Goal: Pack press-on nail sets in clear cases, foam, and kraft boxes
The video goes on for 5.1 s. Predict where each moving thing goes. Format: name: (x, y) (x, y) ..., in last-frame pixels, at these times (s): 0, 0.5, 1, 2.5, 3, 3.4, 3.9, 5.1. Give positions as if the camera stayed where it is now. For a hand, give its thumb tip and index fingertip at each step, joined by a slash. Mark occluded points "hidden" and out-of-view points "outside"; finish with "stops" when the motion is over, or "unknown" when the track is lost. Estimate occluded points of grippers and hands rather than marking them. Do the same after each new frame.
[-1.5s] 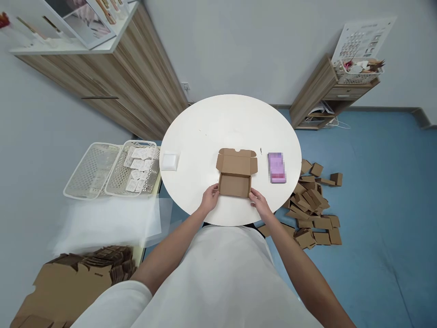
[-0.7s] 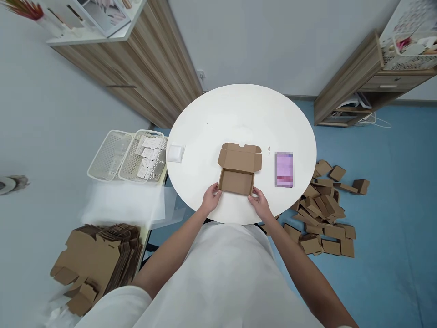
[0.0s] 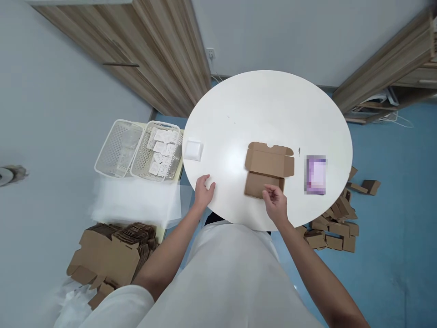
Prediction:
kraft cardboard box: (268, 172) (268, 172) (268, 172) (268, 172) (268, 172) (264, 172) (264, 176) (262, 192)
white foam-wrapped packet: (193, 149) (194, 150) (201, 162) (261, 186) stops
left hand: (213, 184)/(210, 176) (190, 157)/(185, 148) (194, 165)/(192, 159) (249, 197)/(253, 186) (236, 162)/(237, 164) (236, 153)/(242, 160) (228, 157)/(247, 159) (242, 178)/(247, 178)
right hand: (265, 192)/(264, 187) (203, 162)/(208, 157) (203, 166)/(206, 163) (275, 198)/(271, 188) (299, 177)/(294, 172) (303, 161)/(289, 161) (310, 169)/(283, 164) (291, 190)/(283, 186)

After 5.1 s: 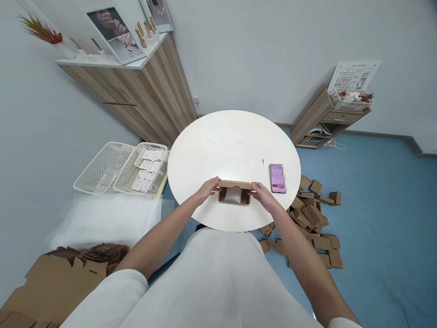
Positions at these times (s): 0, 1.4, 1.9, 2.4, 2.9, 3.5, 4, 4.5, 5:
kraft cardboard box: (235, 191) (233, 192) (234, 196) (236, 194) (236, 195) (237, 194) (236, 195) (227, 197) (218, 198)
left hand: (216, 177)/(222, 181) (222, 198)/(218, 189) (228, 207)/(225, 190) (226, 191)/(225, 183) (221, 188)/(225, 185) (222, 190)/(221, 184) (223, 194)/(223, 188) (213, 201)/(214, 190) (208, 204)/(206, 194)
right hand: (254, 184)/(250, 184) (247, 209)/(251, 194) (248, 207)/(253, 192) (254, 188)/(252, 189) (253, 187)/(250, 191) (255, 192)/(254, 186) (253, 194)/(252, 187) (244, 202)/(243, 193) (233, 207)/(234, 196)

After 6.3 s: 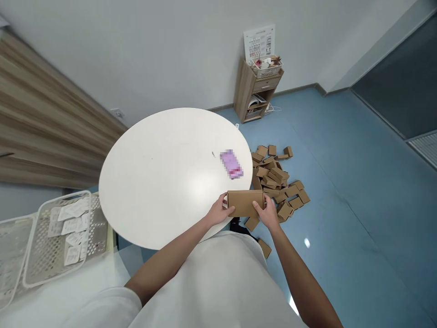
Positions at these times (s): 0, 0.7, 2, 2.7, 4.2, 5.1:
kraft cardboard box: (245, 202) (286, 184) hidden hidden hidden hidden
card of teal press-on nails: hidden hidden hidden hidden (58, 256) (22, 304)
left hand: (233, 207)/(228, 193) (277, 196)/(271, 190) (165, 241)/(164, 234) (75, 310)/(82, 295) (52, 258)/(56, 255) outside/(10, 316)
right hand: (255, 202)/(261, 194) (301, 186)/(303, 183) (191, 206)/(189, 196) (105, 265)/(105, 256) (63, 250)/(67, 249) (38, 285)/(39, 286)

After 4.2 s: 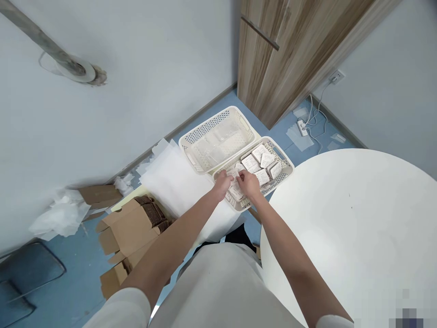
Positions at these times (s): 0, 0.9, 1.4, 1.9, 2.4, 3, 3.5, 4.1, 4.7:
card of teal press-on nails: (233, 176) (246, 244) (287, 306) outside outside outside outside (295, 267) (281, 245)
left hand: (234, 178)/(230, 169) (231, 255)/(232, 241) (276, 326)/(273, 292) outside outside outside outside/(344, 325) (294, 280)/(297, 258) (276, 256)/(281, 235)
right hand: (239, 178)/(238, 177) (261, 256)/(256, 251) outside/(315, 327) outside outside outside outside (298, 282)/(308, 264) (280, 260)/(297, 246)

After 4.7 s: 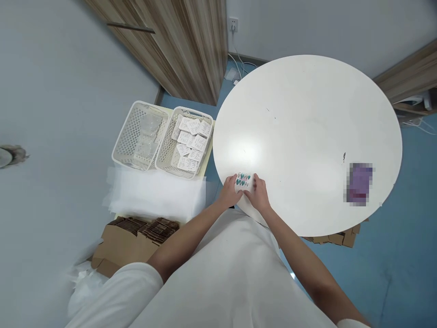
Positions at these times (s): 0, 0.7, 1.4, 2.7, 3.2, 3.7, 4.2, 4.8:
card of teal press-on nails: (243, 181) (234, 168) stops
clear plastic hinged case: hidden hidden hidden hidden hidden (153, 152) (136, 147) (170, 204)
left hand: (240, 191)/(237, 174) (231, 181)/(226, 162) (227, 191)/(223, 175) (166, 236)/(164, 222) (137, 181)/(136, 173) unknown
right hand: (246, 192)/(254, 174) (234, 181)/(244, 166) (252, 194)/(255, 182) (192, 227)/(191, 214) (157, 164)/(154, 158) (160, 150)/(155, 144) (144, 148)/(138, 137) (175, 211)/(181, 186)

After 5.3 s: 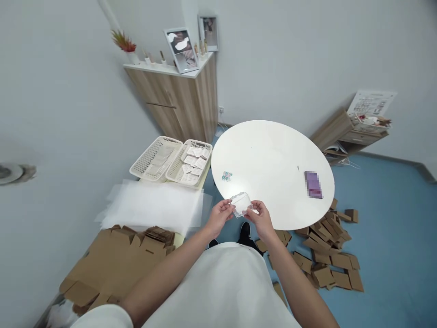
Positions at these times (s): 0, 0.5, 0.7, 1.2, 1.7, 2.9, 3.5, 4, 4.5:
clear plastic hinged case: (240, 204) (267, 194) (274, 194) (276, 191) (280, 196) (288, 193) (275, 193) (270, 195) (270, 192)
left hand: (233, 206)/(232, 201) (264, 195)/(259, 193) (272, 194)/(267, 192) (273, 191)/(269, 191) (274, 193)/(272, 194) (287, 210)/(277, 192) (277, 208)/(266, 192) (267, 211)/(261, 195) (267, 214)/(262, 199)
right hand: (249, 208)/(251, 204) (268, 204)/(271, 193) (273, 201)/(274, 193) (287, 192)/(279, 192) (285, 209)/(286, 188) (299, 186)/(289, 189) (285, 200)/(282, 193) (275, 203)/(275, 197) (277, 206)/(276, 200)

